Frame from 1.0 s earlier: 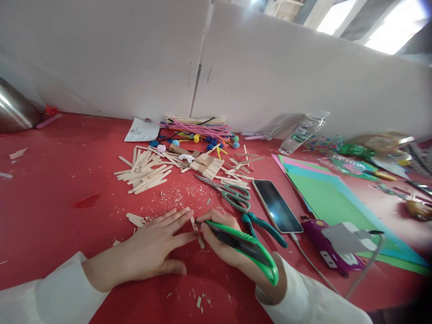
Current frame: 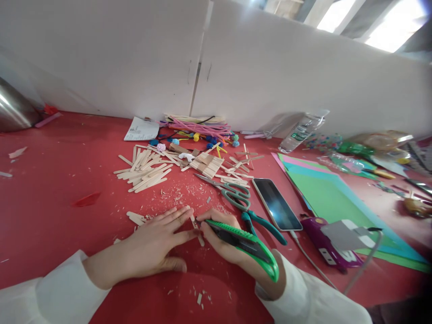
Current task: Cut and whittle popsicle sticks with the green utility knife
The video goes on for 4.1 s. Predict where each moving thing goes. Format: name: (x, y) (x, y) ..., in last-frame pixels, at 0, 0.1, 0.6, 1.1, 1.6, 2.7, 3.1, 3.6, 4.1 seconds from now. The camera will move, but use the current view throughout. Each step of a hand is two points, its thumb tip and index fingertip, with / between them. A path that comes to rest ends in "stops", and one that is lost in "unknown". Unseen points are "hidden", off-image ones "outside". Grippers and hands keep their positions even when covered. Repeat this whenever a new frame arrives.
green utility knife: (242, 241) (241, 240) (243, 229) (244, 237) hidden (239, 210) (243, 213) (241, 220) (240, 232)
left hand: (190, 272)/(197, 233) (189, 272)/(196, 234) (190, 271)/(197, 233) (189, 273)/(195, 236) (189, 273)/(197, 234) (189, 267)/(196, 232) (182, 221)/(180, 226) (185, 238)/(173, 234) (187, 240)/(189, 240)

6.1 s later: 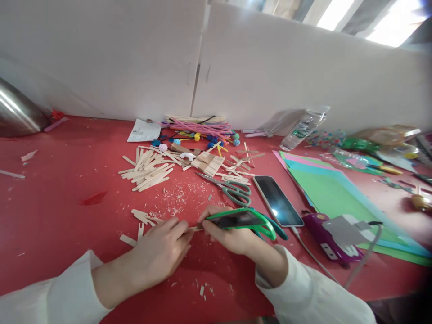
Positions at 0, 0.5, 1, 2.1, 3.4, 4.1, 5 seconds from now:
green utility knife: (239, 220) (242, 226) (238, 238) (215, 278) (244, 228) (233, 229) (240, 229)
left hand: (188, 239)/(190, 240) (185, 240)/(189, 242) (184, 240)/(188, 243) (182, 242)/(183, 247) (186, 242)/(190, 242) stops
right hand: (206, 220)/(202, 227) (204, 224)/(199, 229) (204, 227)/(201, 236) (194, 245)/(196, 247) (205, 223)/(198, 229) stops

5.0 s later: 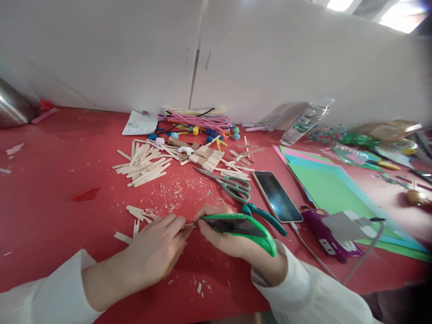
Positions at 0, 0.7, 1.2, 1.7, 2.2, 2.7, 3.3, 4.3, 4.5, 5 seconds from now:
green utility knife: (238, 226) (240, 224) (240, 220) (240, 223) (242, 220) (243, 214) (244, 216) (236, 241) (236, 216) (236, 206)
notched wooden popsicle stick: (188, 225) (189, 225) (188, 225) (189, 225) (189, 226) (200, 227) (196, 228) stops
left hand: (182, 238)/(185, 241) (182, 238)/(185, 239) (184, 237)/(186, 237) (183, 237)/(187, 237) (180, 237)/(186, 237) (187, 244)/(192, 224) (192, 288)/(202, 235) stops
right hand: (200, 222)/(195, 228) (204, 222)/(197, 227) (202, 221)/(197, 227) (201, 222)/(196, 228) (206, 223)/(197, 227) (208, 220)/(204, 228) (205, 216)/(198, 220) (201, 227)/(197, 235) (202, 219)/(198, 224) (205, 213)/(201, 215)

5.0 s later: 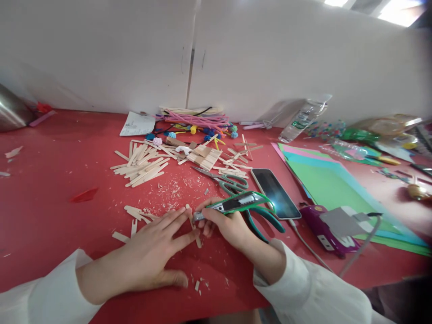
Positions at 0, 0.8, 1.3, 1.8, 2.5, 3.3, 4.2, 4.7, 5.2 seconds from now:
green utility knife: (233, 204) (241, 218) (237, 233) (230, 202) (240, 228) (236, 239) (231, 203) (241, 227) (232, 223)
left hand: (191, 286)/(199, 233) (187, 281)/(195, 236) stops
right hand: (203, 212)/(199, 214) (199, 216)/(194, 218) (198, 226)/(192, 235) (197, 206)/(199, 215) (201, 219)/(192, 227) (197, 224)/(190, 231) (200, 206)/(200, 216) (201, 218)/(194, 225) (195, 215)/(195, 228)

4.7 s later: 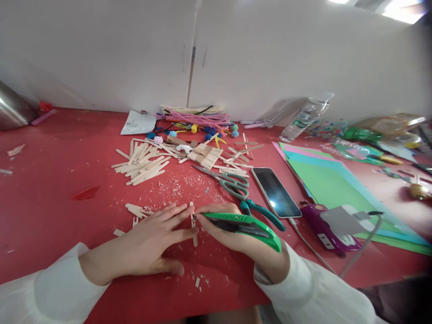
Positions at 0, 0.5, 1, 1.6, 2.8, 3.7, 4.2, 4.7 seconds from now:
green utility knife: (241, 225) (232, 221) (240, 201) (243, 224) (242, 223) (238, 229) (242, 227) (237, 217)
left hand: (188, 277)/(196, 236) (186, 276)/(199, 233) (189, 285)/(199, 233) (191, 289)/(200, 233) unknown
right hand: (202, 216)/(194, 223) (195, 213)/(196, 226) (203, 203)/(203, 212) (200, 211)/(198, 224) (200, 211)/(200, 224) (199, 216)/(200, 230) (201, 215)/(196, 224) (197, 208)/(200, 224)

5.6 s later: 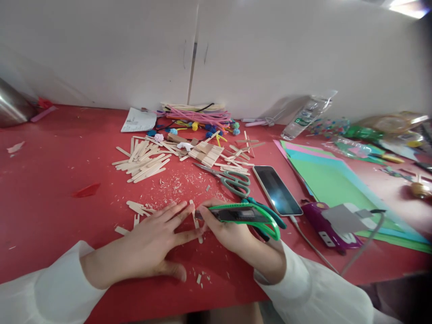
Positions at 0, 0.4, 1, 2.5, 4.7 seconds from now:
left hand: (190, 281)/(201, 233) (192, 278)/(200, 235) (190, 280)/(201, 234) (185, 242)/(190, 230) (184, 228)/(190, 229)

